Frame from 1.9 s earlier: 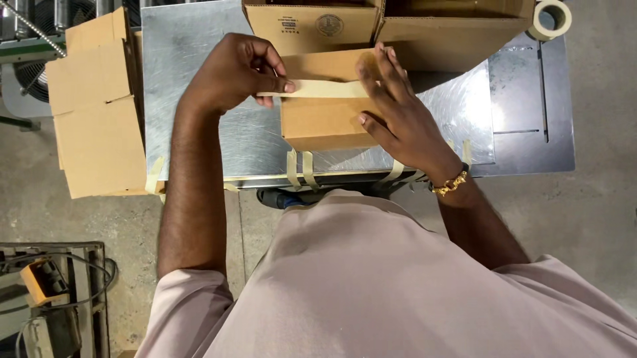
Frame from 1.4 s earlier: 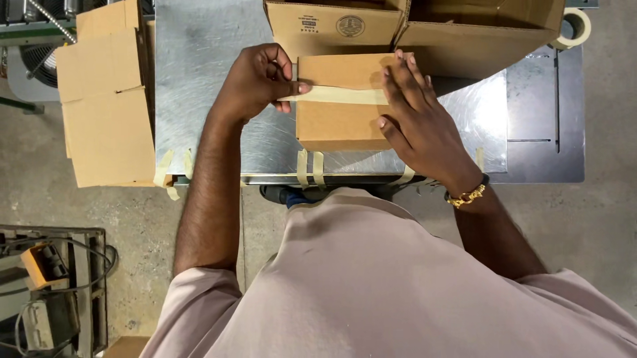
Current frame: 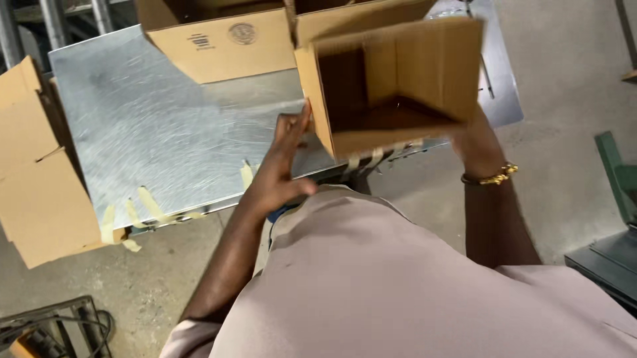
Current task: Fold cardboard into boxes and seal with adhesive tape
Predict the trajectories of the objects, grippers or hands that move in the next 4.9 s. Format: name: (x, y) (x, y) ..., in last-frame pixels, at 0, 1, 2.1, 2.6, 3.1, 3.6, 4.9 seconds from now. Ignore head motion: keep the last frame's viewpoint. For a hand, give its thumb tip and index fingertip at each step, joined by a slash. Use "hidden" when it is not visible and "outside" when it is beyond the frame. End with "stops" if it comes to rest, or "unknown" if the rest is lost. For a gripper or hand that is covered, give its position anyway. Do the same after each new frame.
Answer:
small brown cardboard box: (390, 87) (368, 84) stops
tan cardboard box: (38, 184) (38, 184) outside (110, 139) (141, 135) (183, 138) (192, 123)
left hand: (313, 197)/(310, 103) (94, 213)/(89, 214) outside outside (112, 224)/(115, 141) (148, 166)/(150, 146) (173, 146)/(183, 119)
right hand: (450, 107)/(444, 98) (253, 173)/(241, 153) (57, 177)/(60, 141) (310, 124)/(307, 97) (223, 111)/(239, 56) (275, 146)/(279, 60) (289, 199)/(292, 195)

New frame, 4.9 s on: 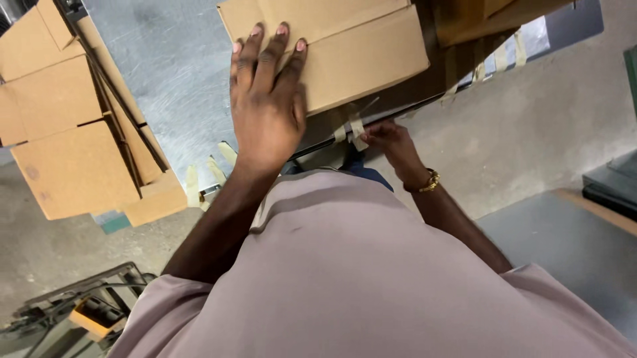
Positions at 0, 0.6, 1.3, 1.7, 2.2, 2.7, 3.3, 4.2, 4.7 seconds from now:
tan cardboard box: (333, 45) (321, 54) (328, 61) (329, 61) (326, 49) stops
masking tape strip: (358, 132) (404, 89) (344, 66) (349, 64) (327, 53) (309, 60) (326, 86) (356, 66) (355, 56)
left hand: (292, 81)/(309, 44) (291, 90)/(306, 54) (277, 33)/(238, 20) (261, 24)/(251, 8) (248, 44)/(243, 54) (234, 59)/(230, 73) (297, 75)/(287, 68) stops
right hand: (366, 140)/(368, 135) (432, 71)/(439, 54) (336, 35)/(313, 28) (337, 28)/(317, 19) (336, 19)/outside (329, 19)/outside (329, 19)/outside outside outside

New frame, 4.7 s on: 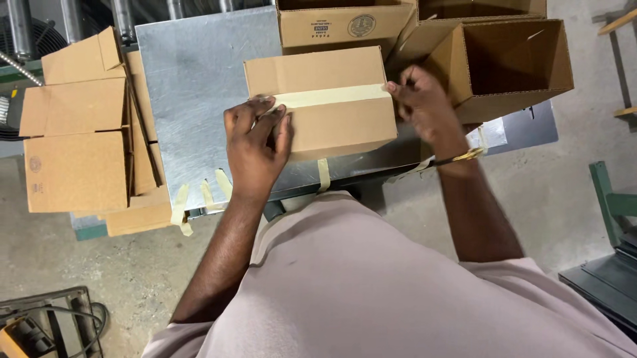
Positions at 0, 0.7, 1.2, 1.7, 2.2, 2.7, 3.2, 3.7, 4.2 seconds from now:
tan cardboard box: (322, 103) (324, 110) (268, 145) (183, 56) (183, 44) stops
small printed cardboard box: (76, 145) (76, 145) (76, 145) (76, 145) (76, 145) (95, 142) (85, 229) (343, 123) (362, 91)
masking tape strip: (328, 96) (291, 110) (291, 110) hidden hidden hidden hidden hidden hidden
left hand: (292, 116)/(288, 108) (284, 164)/(252, 110) (188, 169)/(201, 163) (146, 97)/(121, 85) (95, 120)/(93, 115) (62, 182)/(63, 192) outside (253, 213)/(214, 139) (354, 161)/(306, 93)
right hand: (391, 83)/(402, 87) (394, 104)/(391, 91) (366, 184)/(332, 102) (256, 47)/(268, 46) (269, 70)/(285, 49) (196, 166)/(204, 149) (192, 220)/(200, 142) (409, 147)/(423, 138) (415, 130)/(424, 89)

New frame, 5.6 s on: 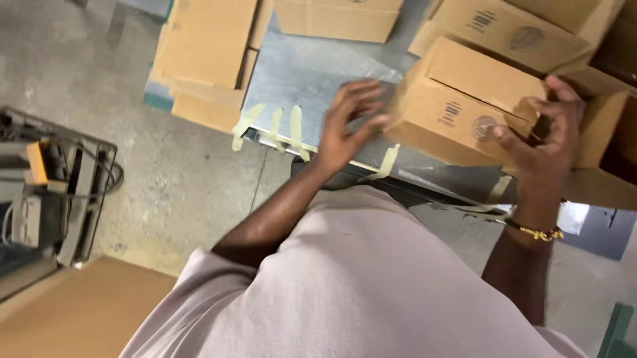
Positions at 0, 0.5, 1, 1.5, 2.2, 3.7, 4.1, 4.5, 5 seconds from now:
small printed cardboard box: (466, 104) (454, 104) (470, 109) (462, 118) (464, 113) (460, 106) (459, 104) (463, 106) (457, 108)
masking tape strip: (246, 123) (244, 121) (368, 192) (552, 122) (517, 107) (504, 102) (504, 97) (509, 97) (541, 96)
left hand: (384, 118)/(380, 88) (224, 125)/(228, 132) (352, 180)/(364, 174) (531, 111)/(536, 102) (518, 103)/(526, 94) (435, 79)/(437, 62) (437, 71)/(420, 56) (425, 57)/(408, 66) (406, 70)/(393, 83)
right hand: (489, 124)/(530, 103) (491, 120)/(523, 104) (493, 127)/(526, 111) (543, 128)/(571, 97) (540, 113)/(521, 126) (470, 124)/(525, 90) (467, 126)/(523, 89) (480, 131)/(550, 95) (489, 158)/(501, 131)

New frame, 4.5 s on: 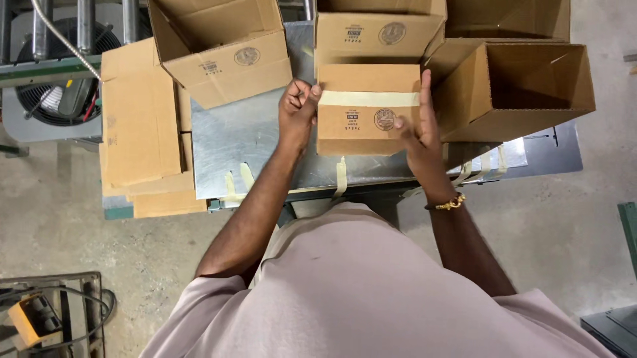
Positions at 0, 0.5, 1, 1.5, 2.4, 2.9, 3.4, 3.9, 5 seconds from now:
small printed cardboard box: (368, 109) (369, 111) (368, 134) (395, 128) (402, 130) (395, 139) stops
tan cardboard box: (378, 30) (378, 30) (378, 30) (378, 30) (385, 30) (370, 20) (257, 20) (287, 117) (276, 146)
masking tape strip: (368, 98) (381, 91) (381, 91) hidden hidden hidden hidden hidden hidden
left hand: (320, 85)/(311, 97) (314, 100)/(309, 114) (298, 168)/(312, 121) (360, 151)/(338, 127) (368, 50)/(363, 9) (340, 18)/(342, 4) outside (200, 148)/(196, 119) (223, 142)/(216, 115)
right hand: (388, 124)/(423, 75) (412, 140)/(412, 115) (414, 155)/(422, 130) (464, 119)/(461, 126) (455, 191)/(449, 143) (460, 192)/(444, 158) (472, 93)/(504, 29) (284, 193)/(325, 98) (270, 181)/(274, 151)

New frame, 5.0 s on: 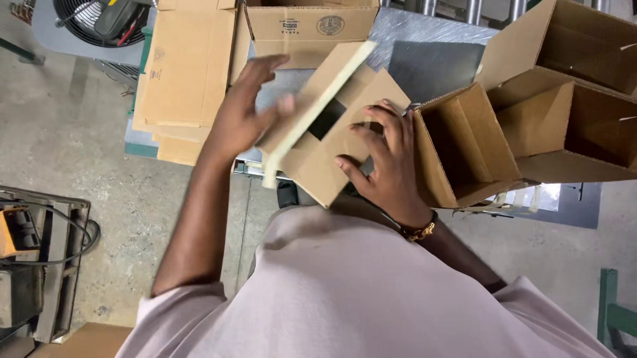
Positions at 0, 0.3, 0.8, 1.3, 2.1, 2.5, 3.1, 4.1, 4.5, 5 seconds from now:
tan cardboard box: (333, 124) (342, 123) (318, 122) (312, 122) (313, 119) (317, 131) (317, 131) (323, 125) (320, 129) (328, 129)
left hand: (292, 106)/(289, 77) (336, 194)/(311, 122) (272, 129)/(269, 109) (275, 147)/(281, 137) (238, 141)/(243, 119) (248, 171)/(253, 162) (267, 190)/(283, 171) (301, 192)/(282, 170) (267, 166)/(259, 167) (268, 166)/(266, 168)
right hand: (333, 158)/(346, 130) (342, 157)/(349, 137) (323, 185)/(325, 134) (317, 178)/(323, 129) (323, 179)/(333, 125) (326, 196)/(336, 139) (322, 191)/(341, 133) (313, 137)/(333, 127) (307, 178)/(333, 130) (332, 194)/(329, 130)

